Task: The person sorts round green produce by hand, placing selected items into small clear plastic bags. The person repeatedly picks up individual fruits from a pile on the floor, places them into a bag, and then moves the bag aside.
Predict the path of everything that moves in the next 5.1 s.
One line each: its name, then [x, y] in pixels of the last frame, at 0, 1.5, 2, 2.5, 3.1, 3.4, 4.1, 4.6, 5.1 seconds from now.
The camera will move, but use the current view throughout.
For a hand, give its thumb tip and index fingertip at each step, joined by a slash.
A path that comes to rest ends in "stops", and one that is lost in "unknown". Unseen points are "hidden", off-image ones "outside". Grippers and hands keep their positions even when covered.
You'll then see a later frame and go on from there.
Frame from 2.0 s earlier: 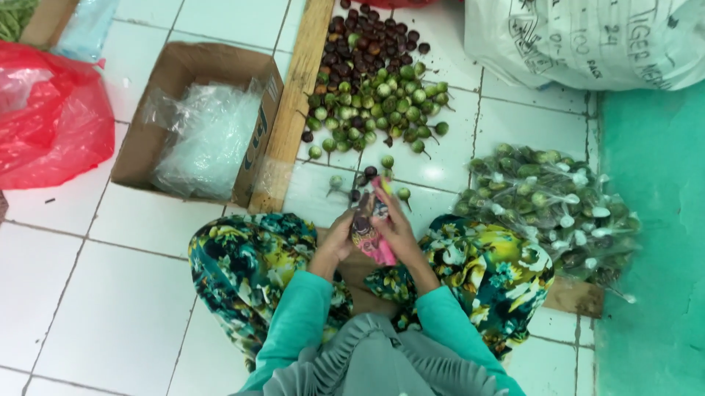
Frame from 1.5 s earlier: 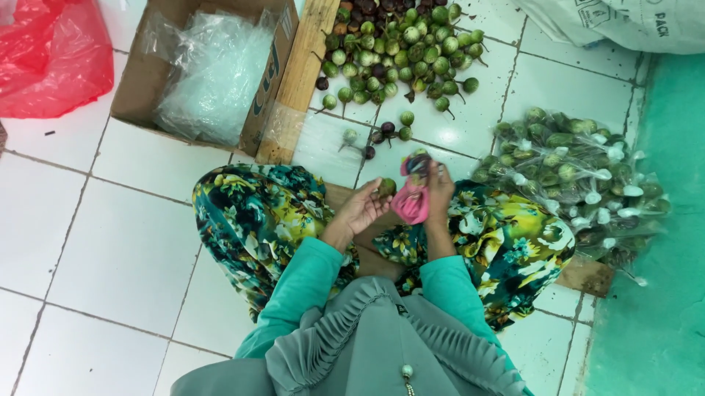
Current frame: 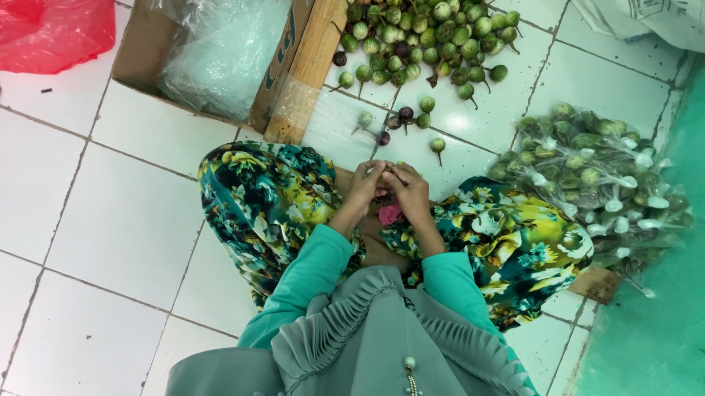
pink patterned cloth: [389, 207] [396, 220] stops
small clear plastic bag: [325, 116] [325, 116] [374, 151] [306, 122] [316, 144] stops
round green eggplant: hidden [399, 165] [376, 156] [328, 144] [339, 160] stops
round green eggplant: [437, 144] [437, 144] [437, 144] [430, 138] [421, 132] hidden hidden hidden hidden
round green eggplant: [365, 119] [365, 119] [365, 119] [365, 119] [372, 143] [374, 147] hidden hidden hidden
left hand: [383, 163]/[379, 163] [384, 165]/[384, 165] [364, 151]/[365, 151] [278, 114]/[279, 116] [393, 170]/[365, 130] [384, 166]/[367, 136] [387, 164]/[365, 130] [385, 166]/[363, 131] [374, 157]/[370, 142]
right hand: [385, 171]/[386, 163] [412, 165]/[410, 162] [383, 151]/[381, 140] [440, 157]/[453, 137] [411, 147]/[433, 114] [414, 140]/[420, 108] [434, 79]/[442, 67] [418, 85]/[428, 71] [394, 155]/[405, 132]

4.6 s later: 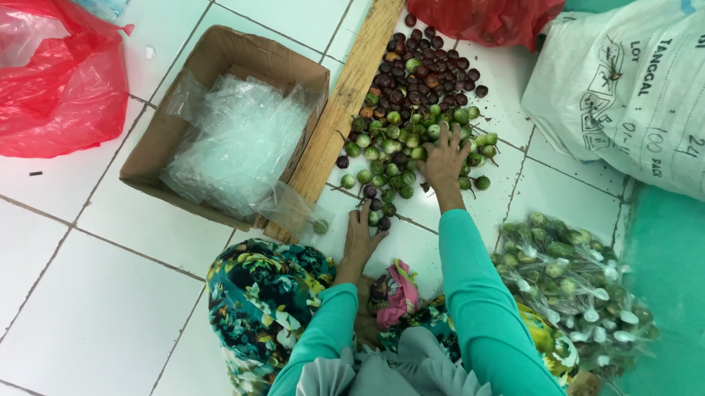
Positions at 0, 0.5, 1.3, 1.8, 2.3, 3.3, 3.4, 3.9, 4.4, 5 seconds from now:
pink patterned cloth: [395, 294] [395, 294] [446, 329] [452, 325] [480, 335] [475, 306] [497, 290] [460, 311] [456, 309] [404, 291]
round green eggplant: hidden [397, 205] [395, 245] hidden hidden [428, 286] [425, 278] hidden hidden [385, 266]
left hand: [386, 231]/[367, 199] [377, 223]/[373, 208] [406, 265]/[410, 254] [428, 277]/[429, 269] [448, 291]/[452, 280] [449, 296]/[448, 300] [440, 287]/[446, 295] [447, 287]/[451, 293] [452, 302]/[451, 298] [387, 279]/[387, 265]
right hand: [417, 161]/[426, 150] [398, 224]/[409, 204] [443, 300]/[439, 283] [445, 294]/[442, 278] [482, 295]/[470, 291] [489, 284]/[478, 281] [518, 280]/[502, 274] [477, 299]/[478, 292] [464, 296]/[468, 297] [419, 287]/[407, 278]

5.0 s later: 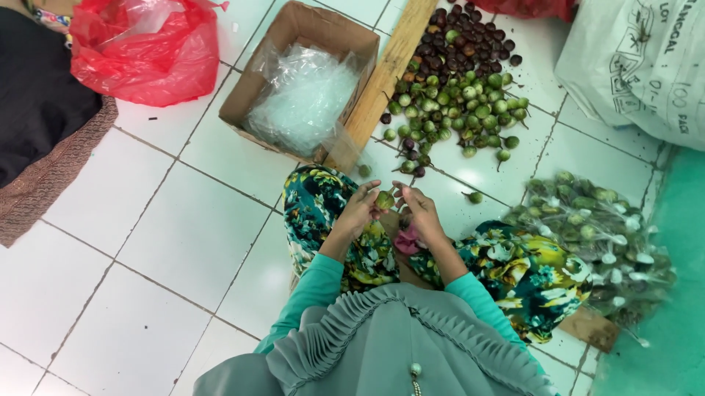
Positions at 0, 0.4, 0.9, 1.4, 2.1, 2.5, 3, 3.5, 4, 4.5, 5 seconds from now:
pink patterned cloth: [407, 234] [407, 234] [407, 234] [407, 234] [392, 219] [390, 224] [391, 220] [368, 231] [386, 198] [426, 196] [402, 196]
small clear plastic bag: [348, 154] [341, 149] [338, 138] [329, 131] [305, 156] stops
round green eggplant: [365, 171] [365, 171] [350, 153] [339, 153] [322, 167] stops
round green eggplant: [384, 200] [356, 142] [349, 144] [342, 147] [335, 164] stops
round green eggplant: hidden hidden hidden hidden hidden hidden [433, 147] [361, 205] [367, 193] [384, 204] [369, 202]
round green eggplant: [475, 197] [475, 197] [475, 197] [475, 197] [420, 152] [411, 144] [411, 144] hidden hidden hidden hidden
left hand: [376, 189]/[379, 182] [325, 134]/[319, 126] [329, 123]/[323, 126] [328, 123]/[327, 125] [392, 242]/[398, 225] [391, 240]/[398, 230] [396, 232]/[396, 217] [362, 190]/[360, 196] [360, 179]/[365, 191] [383, 190]/[391, 190] [365, 179]/[372, 188]
right hand: [401, 188]/[393, 188] [362, 129]/[359, 136] [324, 103]/[329, 104] [382, 129]/[379, 124] [427, 159]/[428, 149] [447, 152]/[438, 140] [437, 145]/[434, 138] [373, 218]/[374, 201] [388, 204]/[390, 181] [419, 200]/[417, 200] [404, 190]/[404, 194]

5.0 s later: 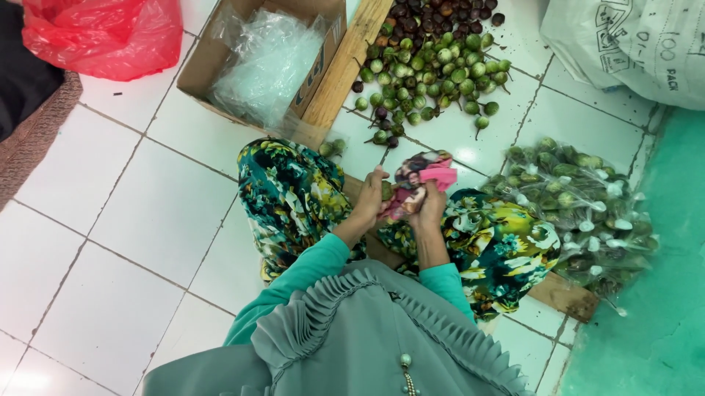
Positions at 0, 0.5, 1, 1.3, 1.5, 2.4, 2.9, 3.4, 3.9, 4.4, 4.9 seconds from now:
pink patterned cloth: [419, 183] [408, 184] [364, 182] [364, 197] stops
small clear plastic bag: [311, 136] [311, 136] [311, 136] [332, 141] [337, 141] [366, 153] [366, 162] [377, 137] [393, 159] [401, 184] [396, 186]
round green eggplant: [326, 148] [326, 148] [326, 148] [326, 148] [346, 153] hidden hidden hidden hidden hidden hidden
round green eggplant: [338, 145] [338, 145] [338, 145] [338, 145] [358, 151] hidden hidden hidden hidden hidden hidden
round green eggplant: [386, 190] [382, 194] [365, 177] [366, 151] [360, 131] hidden hidden hidden hidden hidden hidden
left hand: [381, 166]/[388, 175] [370, 173]/[377, 174] [360, 157]/[363, 155] [313, 125]/[301, 128] [317, 121]/[311, 128] [378, 134]/[376, 133] [376, 144]/[373, 142] [409, 180]/[386, 132] [401, 197]/[409, 191] [404, 219]/[401, 229] [400, 226]/[399, 234]
right hand: [421, 176]/[421, 181] [406, 183]/[405, 190] [365, 167]/[364, 189] [372, 138]/[375, 152] [368, 121]/[371, 132] [373, 117]/[377, 121] [373, 157]/[373, 145] [364, 144]/[378, 140] [404, 167]/[409, 139] [406, 198]/[406, 168] [426, 157]/[433, 120]

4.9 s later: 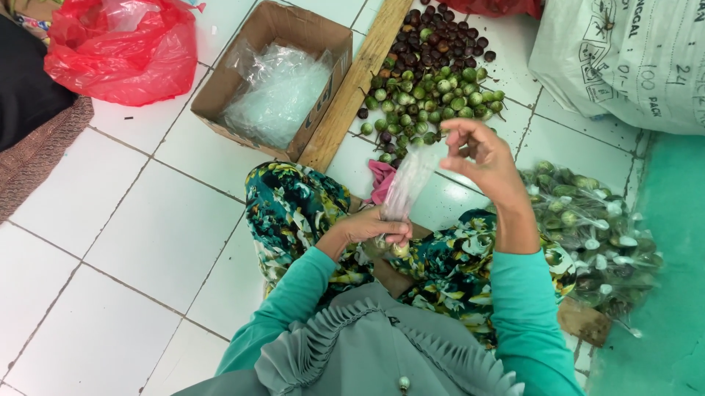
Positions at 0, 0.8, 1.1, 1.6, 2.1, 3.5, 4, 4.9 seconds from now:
small clear plastic bag: [403, 198] [394, 198] [409, 204] [390, 199] [388, 204] [410, 214] [396, 216] [397, 216]
left hand: [410, 233]/[408, 240] [404, 230]/[399, 230] [407, 231]/[400, 237] [403, 204]/[395, 225] [388, 207]/[394, 220] [403, 223]/[404, 238] [396, 217]/[393, 233] [396, 214]/[398, 228]
right hand: [435, 164]/[440, 131] [394, 194]/[395, 178] [435, 164]/[437, 159] [397, 189]/[395, 184] [388, 206]/[385, 197] [436, 175]/[430, 173] [407, 196]/[407, 189] [422, 190]/[421, 185]

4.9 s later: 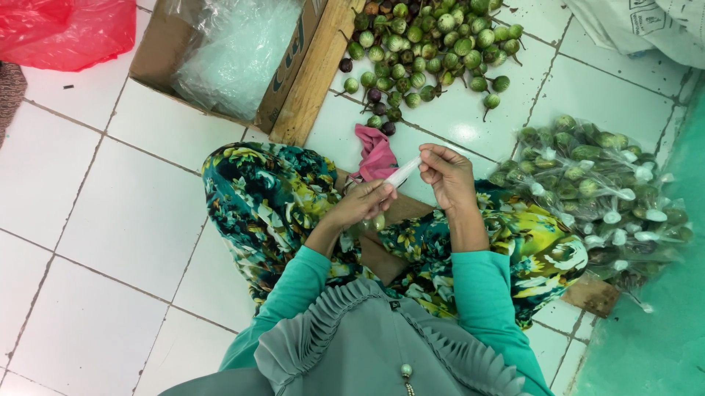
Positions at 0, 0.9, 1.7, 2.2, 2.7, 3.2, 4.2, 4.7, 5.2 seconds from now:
pink patterned cloth: [374, 158] [374, 158] [374, 158] [374, 158] [374, 158] [374, 158] [374, 158] [447, 204] [412, 203]
small clear plastic bag: [394, 184] [387, 194] [383, 184] [382, 190] [380, 188] [383, 188] [603, 233] [578, 208] [578, 208]
left hand: [392, 184]/[395, 198] [383, 189]/[391, 182] [385, 175]/[387, 169] [383, 179]/[378, 184] [380, 182]/[383, 174] [381, 184]/[387, 165] [583, 224]/[582, 212] [427, 209]/[427, 189] [388, 186]/[391, 178]
right hand: [422, 154]/[421, 147] [399, 183]/[397, 190] [388, 177]/[384, 173] [385, 182]/[385, 172] [382, 178]/[388, 153] [388, 174]/[386, 163] [627, 245]/[622, 224] [621, 220]/[612, 202] [389, 221]/[394, 196]

